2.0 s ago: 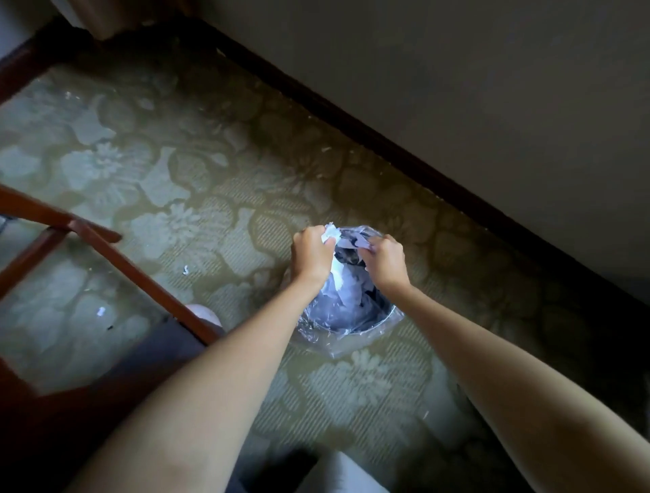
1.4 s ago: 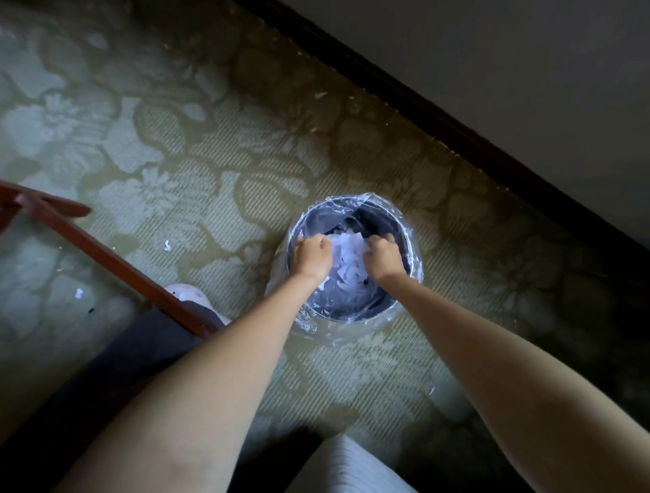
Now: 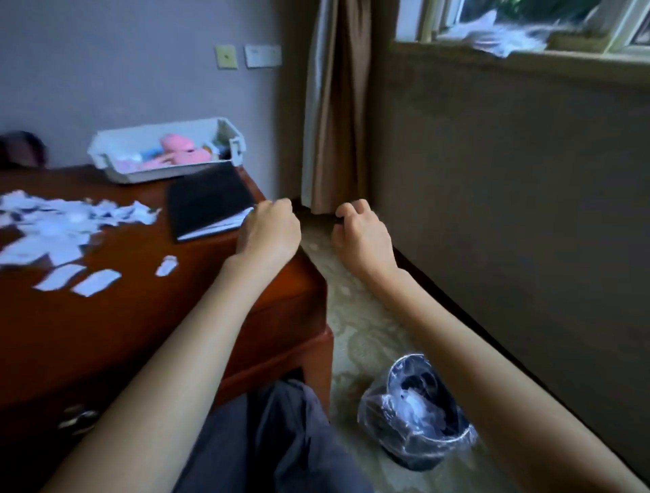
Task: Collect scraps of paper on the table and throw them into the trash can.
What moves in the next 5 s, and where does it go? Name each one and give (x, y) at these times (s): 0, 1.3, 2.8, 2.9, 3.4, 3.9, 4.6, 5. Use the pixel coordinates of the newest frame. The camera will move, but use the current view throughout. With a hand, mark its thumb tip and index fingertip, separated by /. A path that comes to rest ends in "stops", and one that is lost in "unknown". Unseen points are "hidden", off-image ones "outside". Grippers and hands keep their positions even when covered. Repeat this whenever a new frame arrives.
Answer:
bunch of white paper scraps: (43, 249) outside outside (22, 216) (210, 227) (430, 275) (434, 361) hidden
bunch of white paper scraps: (130, 215) (99, 227) (131, 211) (144, 210) (275, 228) (455, 281) (454, 366) hidden
left hand: (282, 209)/(286, 210) (15, 265)/(10, 254) outside/(3, 198) (25, 206)/(32, 197) (211, 218)/(218, 210) (417, 265)/(423, 259) (424, 363)/(428, 366) (420, 364)/(416, 367)
right hand: (343, 222)/(341, 213) (94, 236)/(102, 244) (145, 191)/(145, 186) (159, 189)/(156, 187) (284, 214)/(280, 216) (454, 272)/(447, 274) (458, 373)/(451, 378) (444, 382)/(441, 378)

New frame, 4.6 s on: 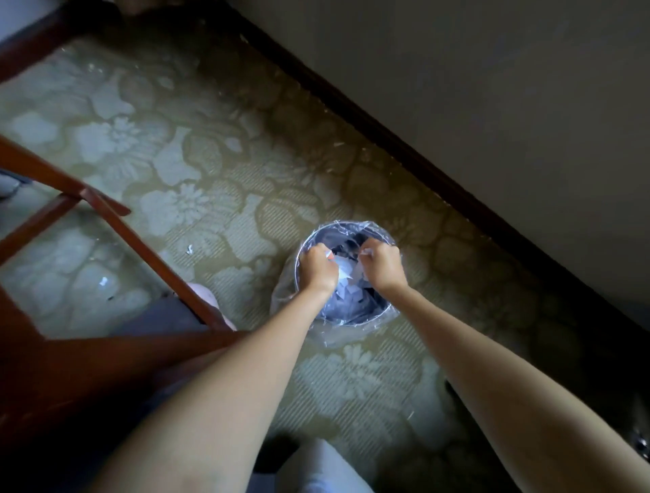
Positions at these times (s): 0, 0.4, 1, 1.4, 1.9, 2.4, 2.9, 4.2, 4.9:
left hand: (325, 262)/(333, 259) (325, 254)/(324, 252) (292, 255)/(297, 245) (37, 132)/(100, 115) unknown
right hand: (374, 254)/(366, 264) (362, 258)/(359, 250) (352, 252)/(356, 236) (265, 147)/(262, 116) unknown

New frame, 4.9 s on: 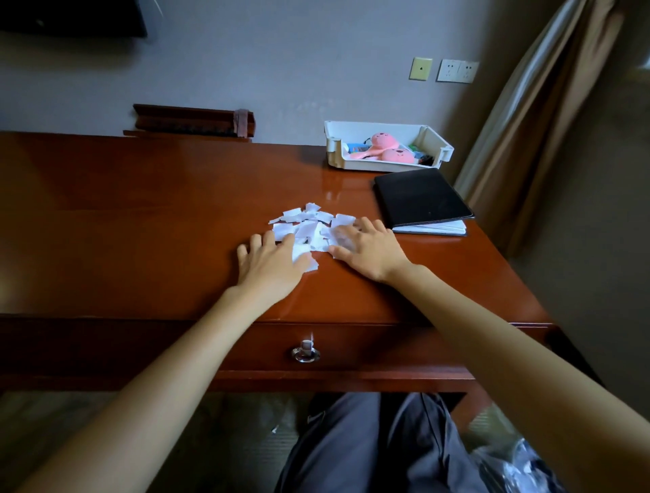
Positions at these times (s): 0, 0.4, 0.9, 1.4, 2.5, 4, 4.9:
bunch of white paper scraps: (291, 245) (296, 224) (335, 186) (578, 261) (590, 460) hidden hidden
bunch of white paper scraps: (341, 235) (356, 232) (397, 189) (617, 270) outside hidden hidden
left hand: (306, 251)/(291, 233) (293, 229)/(291, 216) (310, 187)/(324, 184) (552, 256)/(556, 267) (585, 459)/(574, 460) (606, 314)/(607, 307) (289, 220)/(297, 194)
right hand: (330, 245)/(333, 225) (360, 227)/(355, 223) (399, 187)/(399, 200) (621, 266)/(623, 276) (606, 492)/outside outside/(647, 352) (324, 233)/(341, 209)

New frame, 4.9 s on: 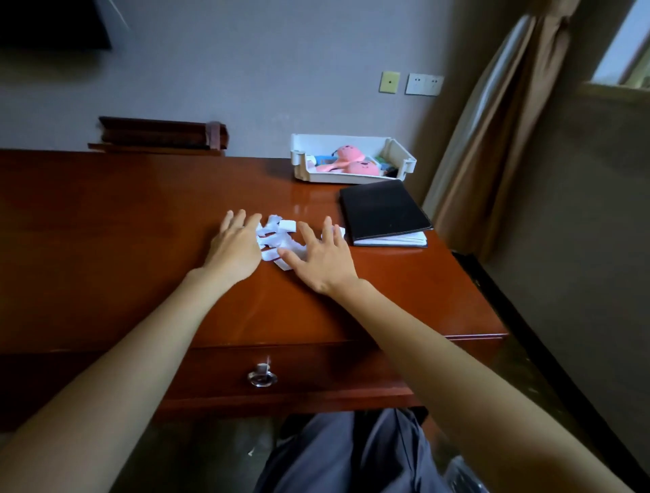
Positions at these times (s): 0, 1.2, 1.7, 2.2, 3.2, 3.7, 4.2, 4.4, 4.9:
bunch of white paper scraps: (267, 236) (271, 224) (254, 220) (282, 244) (270, 219) (280, 220) (321, 245) (330, 237) (566, 266)
bunch of white paper scraps: (296, 250) (291, 232) (310, 235) (328, 237) (302, 233) (334, 224) (357, 238) (373, 237) (590, 284)
left hand: (246, 236)/(255, 209) (277, 223)/(272, 224) (272, 214)/(264, 221) (281, 240)/(273, 236) (272, 219)/(262, 225) (283, 223)/(276, 225) (316, 250)/(310, 251) (328, 241)/(328, 244) (556, 271)/(556, 276)
right hand: (282, 249)/(301, 223) (291, 232)/(297, 225) (313, 226)/(318, 227) (325, 226)/(337, 233) (299, 229)/(309, 225) (333, 224)/(340, 233) (352, 238)/(358, 243) (371, 236)/(375, 245) (591, 277)/(580, 289)

